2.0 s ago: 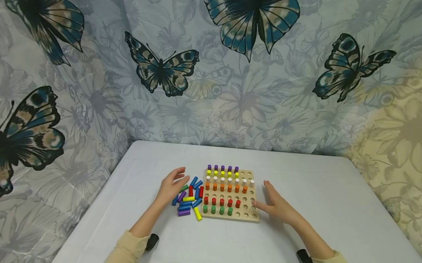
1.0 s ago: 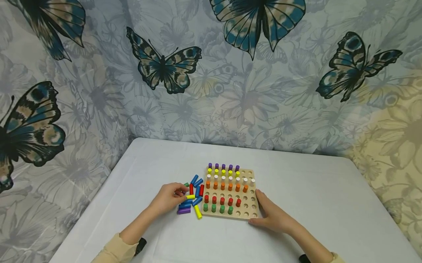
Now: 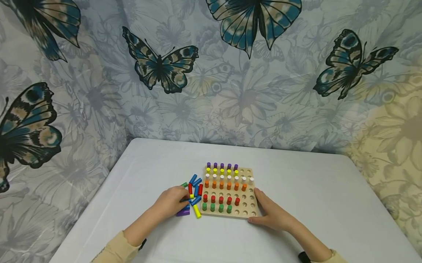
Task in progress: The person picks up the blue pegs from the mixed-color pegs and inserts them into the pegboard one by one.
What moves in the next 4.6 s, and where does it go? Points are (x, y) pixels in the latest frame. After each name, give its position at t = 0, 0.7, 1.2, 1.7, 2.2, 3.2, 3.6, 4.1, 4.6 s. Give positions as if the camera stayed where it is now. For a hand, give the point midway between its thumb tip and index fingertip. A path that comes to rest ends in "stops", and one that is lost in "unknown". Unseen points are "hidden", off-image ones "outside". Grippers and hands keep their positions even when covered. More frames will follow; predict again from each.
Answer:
blue wooden peg: (186, 201) (186, 201) (186, 200) (188, 196) (196, 189) (232, 187) (245, 189) (252, 192) (253, 193)
left hand: (195, 204) (196, 203) (196, 201) (197, 198) (203, 192) (240, 189) (253, 191) (259, 195) (262, 194)

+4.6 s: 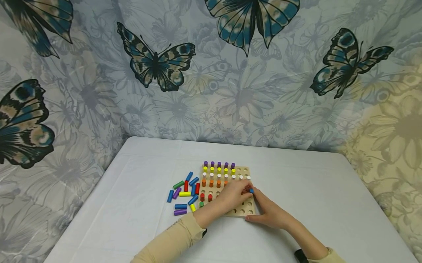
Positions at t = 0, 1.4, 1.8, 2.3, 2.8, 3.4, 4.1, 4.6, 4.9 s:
blue wooden peg: (181, 207) (181, 207) (181, 207) (181, 207) (181, 207) (181, 207) (181, 205) (182, 204) (186, 199)
left hand: (259, 192) (249, 185) (235, 180) (215, 182) (198, 192) (192, 201) (193, 206) (192, 205) (194, 201)

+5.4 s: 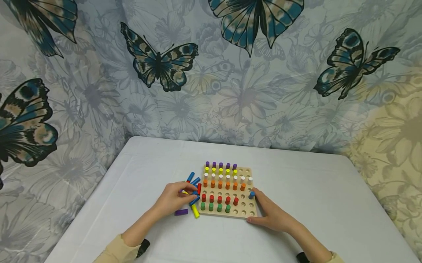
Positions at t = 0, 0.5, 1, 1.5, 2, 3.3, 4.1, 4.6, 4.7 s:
blue wooden peg: (195, 193) (204, 190) (212, 189) (226, 189) (236, 189) (244, 192) stops
left hand: (202, 195) (211, 191) (220, 191) (235, 190) (246, 190) (254, 194) (254, 194) (251, 190) (249, 188)

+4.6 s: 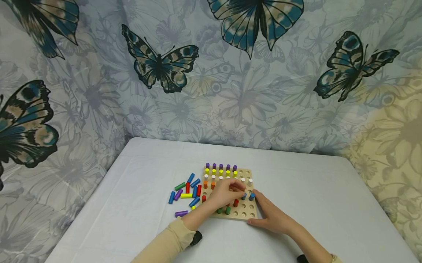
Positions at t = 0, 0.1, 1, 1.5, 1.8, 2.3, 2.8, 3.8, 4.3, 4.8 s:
left hand: (251, 192) (250, 190) (217, 177) (203, 183) (200, 189) (202, 197) (203, 199) (203, 203) (203, 201) (203, 196)

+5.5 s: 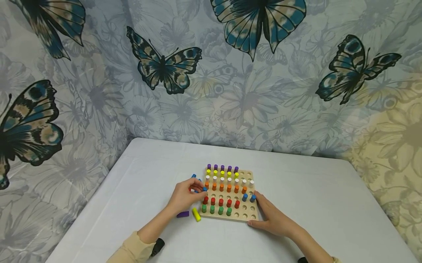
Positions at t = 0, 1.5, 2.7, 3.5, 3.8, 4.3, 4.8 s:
blue wooden peg: (204, 189) (235, 189) (238, 194) stops
left hand: (211, 192) (242, 191) (244, 196) (244, 197) (241, 194) (234, 188) (221, 185)

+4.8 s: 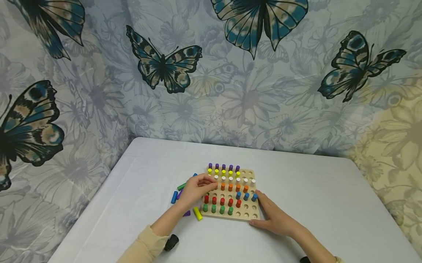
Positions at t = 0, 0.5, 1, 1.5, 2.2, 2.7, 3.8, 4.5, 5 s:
blue wooden peg: (174, 197) (174, 197) (174, 197) (174, 197) (174, 197) (175, 196) (174, 194) (183, 188) (202, 179)
left hand: (222, 184) (205, 187) (189, 189) (183, 191) (182, 197) (182, 198) (180, 195) (190, 189) (209, 181)

